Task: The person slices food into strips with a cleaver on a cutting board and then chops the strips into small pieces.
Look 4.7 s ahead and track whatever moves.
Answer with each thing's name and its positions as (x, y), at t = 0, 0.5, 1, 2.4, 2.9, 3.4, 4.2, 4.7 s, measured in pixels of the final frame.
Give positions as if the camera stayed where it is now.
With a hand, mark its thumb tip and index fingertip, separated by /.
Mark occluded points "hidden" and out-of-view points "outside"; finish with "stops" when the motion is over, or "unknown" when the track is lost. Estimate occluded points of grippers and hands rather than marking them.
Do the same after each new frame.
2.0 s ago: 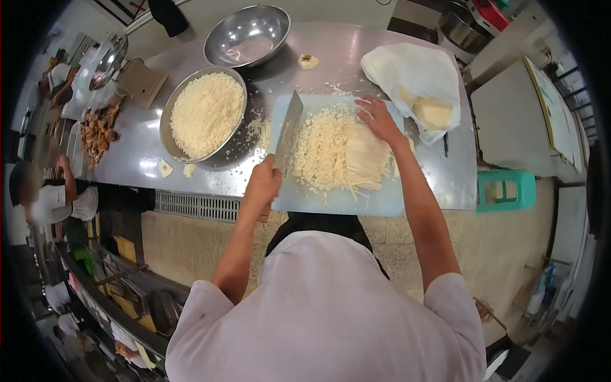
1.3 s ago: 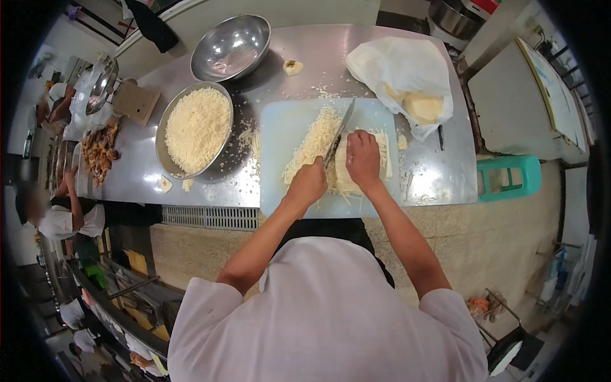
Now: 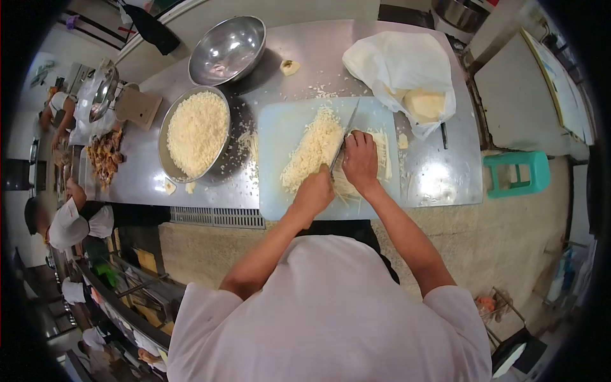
steel cleaver: (345, 135) (338, 145) (331, 134) (331, 147) (338, 138) (331, 144) (332, 138) (349, 131)
left hand: (324, 180)/(324, 176) (320, 192)/(315, 189) (313, 175)/(310, 172) (316, 202)/(313, 196) (328, 184)/(325, 179) (323, 193)/(319, 190) (315, 182)/(310, 181) (324, 173)/(324, 169)
right hand: (348, 148)/(349, 139) (348, 148)/(349, 137) (347, 146)/(349, 137) (344, 153)/(343, 147) (345, 155)/(343, 147) (345, 151)/(344, 145) (360, 136)/(360, 131) (355, 141)/(354, 133)

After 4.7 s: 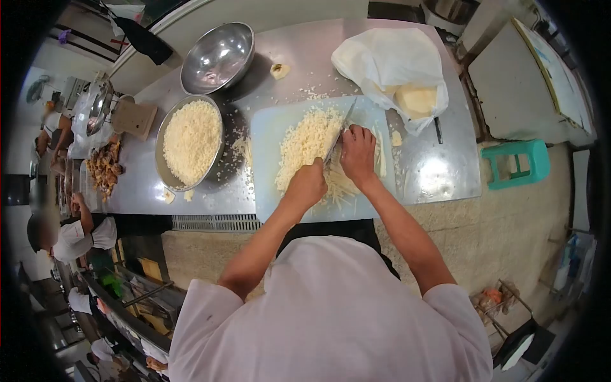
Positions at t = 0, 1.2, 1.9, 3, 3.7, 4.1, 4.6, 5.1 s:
steel cleaver: (340, 132) (340, 140) (319, 135) (345, 138) (341, 140) (340, 139) (330, 142) (289, 142)
left hand: (317, 175)/(317, 171) (324, 188)/(321, 185) (305, 178)/(302, 172) (321, 186)/(319, 182) (327, 185)/(323, 184) (331, 184)/(326, 181) (323, 187)/(319, 187) (286, 187)/(280, 185)
right hand: (346, 141)/(346, 133) (348, 143)/(347, 132) (351, 130)/(349, 125) (355, 141)/(354, 133) (349, 151)/(346, 143) (348, 154)/(344, 144) (349, 150)/(348, 143) (347, 121)/(344, 109)

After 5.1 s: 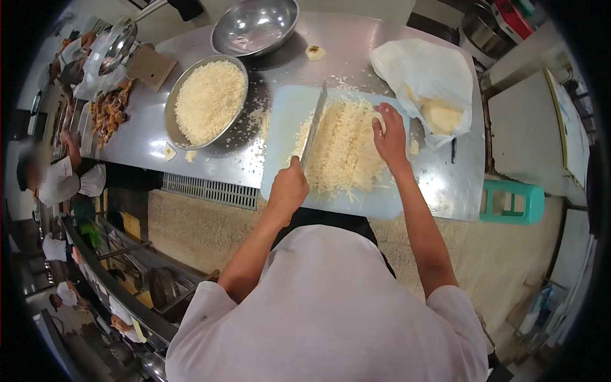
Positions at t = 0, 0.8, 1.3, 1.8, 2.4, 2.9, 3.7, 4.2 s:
steel cleaver: (314, 124) (310, 111) (259, 155) (310, 124) (314, 123) (314, 125) (314, 125) (344, 121)
left hand: (300, 168)/(295, 165) (285, 144)/(288, 139) (255, 187)/(258, 187) (299, 166)/(296, 166) (303, 168)/(299, 163) (303, 167)/(298, 162) (302, 166)/(298, 162) (324, 173)/(319, 171)
right hand: (376, 118)/(377, 106) (366, 114)/(369, 104) (374, 137)/(372, 127) (384, 150)/(377, 147) (403, 166)/(412, 168) (410, 152)/(413, 171) (408, 145)/(407, 149) (391, 141)/(389, 132)

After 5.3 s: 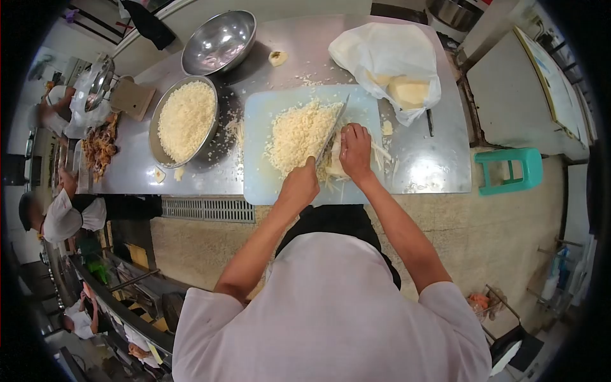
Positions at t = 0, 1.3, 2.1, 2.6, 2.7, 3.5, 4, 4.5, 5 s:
steel cleaver: (333, 129) (343, 132) (327, 128) (338, 133) (334, 139) (333, 135) (324, 133) (331, 133) (349, 135)
left hand: (312, 171)/(310, 169) (318, 178)/(317, 173) (306, 177)/(304, 175) (326, 177)/(324, 176) (323, 183)/(318, 182) (331, 179)/(325, 177) (313, 182)/(309, 179) (315, 179)/(313, 173) (326, 178)/(323, 176)
right hand: (345, 134)/(344, 130) (348, 141)/(347, 130) (350, 142)/(347, 137) (342, 150)/(339, 142) (343, 150)/(339, 142) (344, 152)/(340, 143) (353, 128)/(352, 120) (353, 141)/(353, 137) (353, 143)/(352, 137)

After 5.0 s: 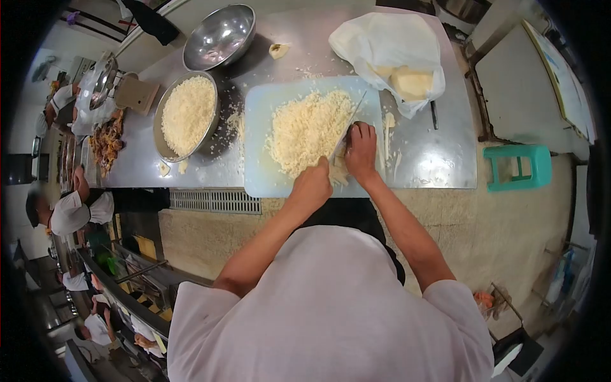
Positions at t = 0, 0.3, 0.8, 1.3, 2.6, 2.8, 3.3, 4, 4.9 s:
steel cleaver: (347, 127) (347, 130) (346, 129) (345, 131) (356, 121) (354, 131) (351, 132) (336, 132) (287, 125)
pile of diced pale food: (308, 131) (308, 131) (308, 131) (308, 131) (308, 131) (308, 131) (308, 131) (303, 131) (298, 123)
left hand: (324, 171)/(321, 169) (322, 177)/(320, 175) (322, 176)/(321, 171) (332, 179)/(328, 176) (331, 162)/(328, 160) (330, 174)/(327, 172) (333, 173)/(329, 170) (320, 175)/(316, 173) (268, 167)/(263, 166)
right hand: (352, 135)/(351, 129) (354, 137)/(353, 129) (353, 137)/(351, 126) (354, 138)/(351, 128) (361, 138)/(359, 129) (360, 142)/(359, 130) (361, 139)/(358, 128) (368, 133)/(365, 128) (357, 112)/(351, 102)

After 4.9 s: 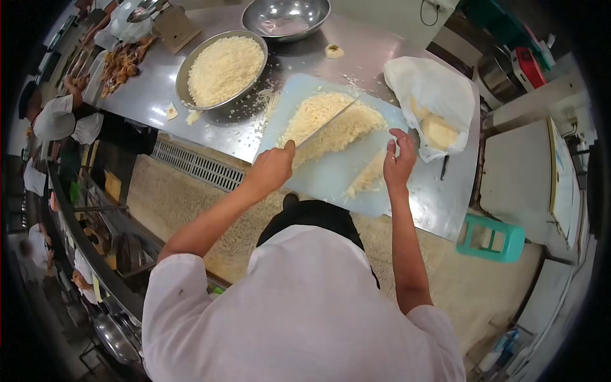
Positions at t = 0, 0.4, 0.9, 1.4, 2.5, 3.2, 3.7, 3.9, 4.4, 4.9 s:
steel cleaver: (327, 122) (307, 108) (286, 104) (301, 105) (346, 111) (366, 149) (372, 135) (365, 147) (370, 135) (362, 132)
pile of diced pale food: (329, 124) (325, 126) (314, 128) (319, 130) (334, 129) stops
left hand: (292, 154)/(286, 150) (277, 147)/(272, 143) (262, 132)/(258, 131) (273, 130)/(268, 130) (317, 154)/(313, 151) (333, 190)/(330, 184) (349, 175)/(345, 171) (346, 187)/(341, 183) (350, 174)/(346, 171) (337, 168)/(333, 164)
right hand: (393, 139)/(392, 128) (373, 112)/(381, 102) (345, 91)/(350, 86) (363, 131)/(361, 122) (350, 169)/(373, 146) (365, 164)/(364, 156) (364, 166)/(365, 157) (365, 166)/(365, 156) (369, 165)/(369, 156) (371, 162)/(372, 153)

